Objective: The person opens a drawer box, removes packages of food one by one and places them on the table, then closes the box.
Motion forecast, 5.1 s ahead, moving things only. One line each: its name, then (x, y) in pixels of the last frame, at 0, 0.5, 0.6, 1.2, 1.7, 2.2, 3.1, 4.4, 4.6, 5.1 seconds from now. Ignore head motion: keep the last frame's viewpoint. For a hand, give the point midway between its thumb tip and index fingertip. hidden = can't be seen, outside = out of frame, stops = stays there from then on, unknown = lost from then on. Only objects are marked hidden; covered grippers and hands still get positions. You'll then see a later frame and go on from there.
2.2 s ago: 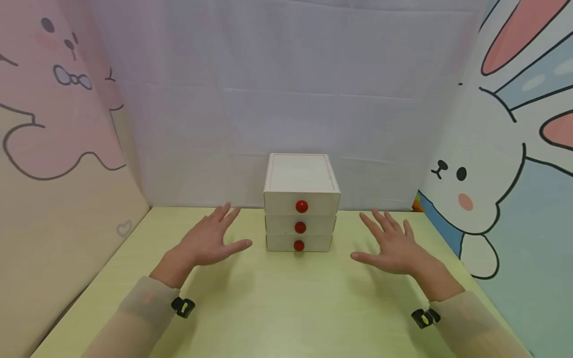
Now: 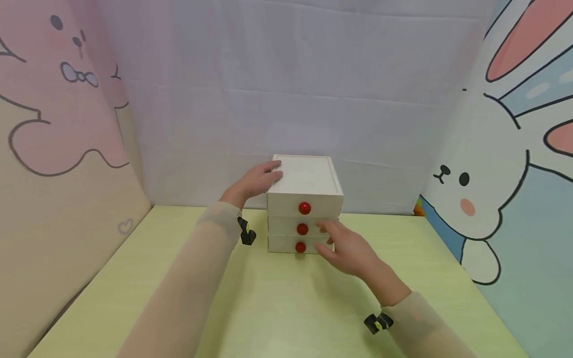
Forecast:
right hand: (316, 235) (310, 216) (310, 214) (299, 210) (300, 210) stops

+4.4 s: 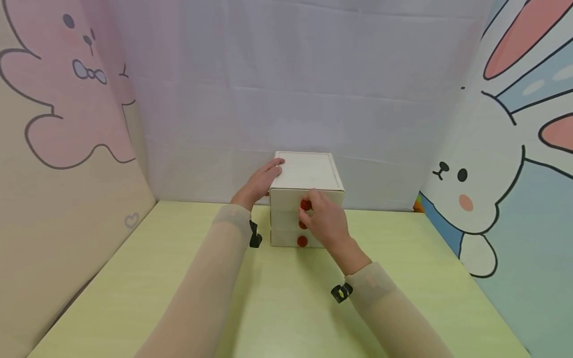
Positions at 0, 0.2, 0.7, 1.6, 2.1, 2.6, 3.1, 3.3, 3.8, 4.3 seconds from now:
right hand: (302, 207) (302, 207) (302, 208) (301, 212) (300, 215) (299, 216) (300, 218) (300, 219) (302, 222) (301, 224)

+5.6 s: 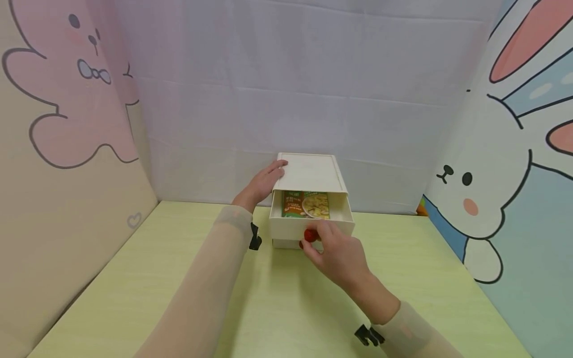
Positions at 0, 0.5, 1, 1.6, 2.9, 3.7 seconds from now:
right hand: (305, 238) (304, 240) (305, 243) (306, 247) (308, 248) (316, 214)

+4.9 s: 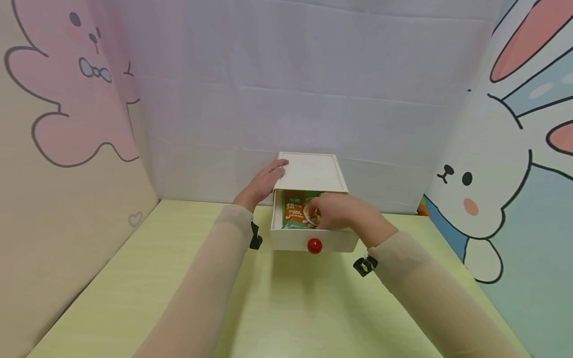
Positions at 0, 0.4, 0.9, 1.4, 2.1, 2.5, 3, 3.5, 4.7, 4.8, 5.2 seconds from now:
green food packet: (305, 211) (305, 210) (305, 208) (308, 204) (315, 199) (323, 194) (331, 192) (348, 181) (387, 167) (388, 171) (386, 196)
right hand: (309, 226) (308, 225) (314, 220) (319, 209) (326, 199) (336, 196) (342, 193) (363, 181) (399, 169) (399, 173) (391, 194)

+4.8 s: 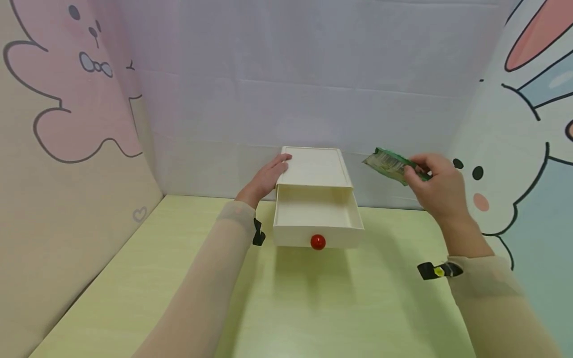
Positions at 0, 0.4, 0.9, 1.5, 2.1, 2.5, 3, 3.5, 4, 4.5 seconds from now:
green food packet: (395, 166) (392, 192) (384, 212) (386, 219) (391, 221) stops
right hand: (407, 168) (398, 190) (389, 210) (379, 223) (383, 229) (379, 232) (374, 230) (376, 229) (376, 221) (374, 207)

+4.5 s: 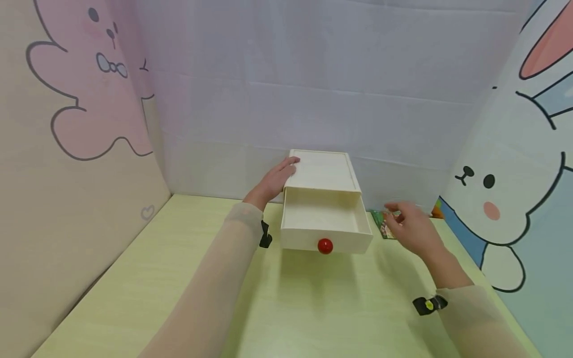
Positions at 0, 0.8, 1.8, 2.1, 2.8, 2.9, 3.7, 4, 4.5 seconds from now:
white top drawer with red knob: (325, 230) (325, 230) (324, 229) (322, 226) (321, 218) (321, 217) (321, 205) (320, 202) (320, 200)
right hand: (382, 212) (347, 234) (321, 249) (320, 244) (319, 234) (319, 231) (318, 213) (318, 207) (318, 203)

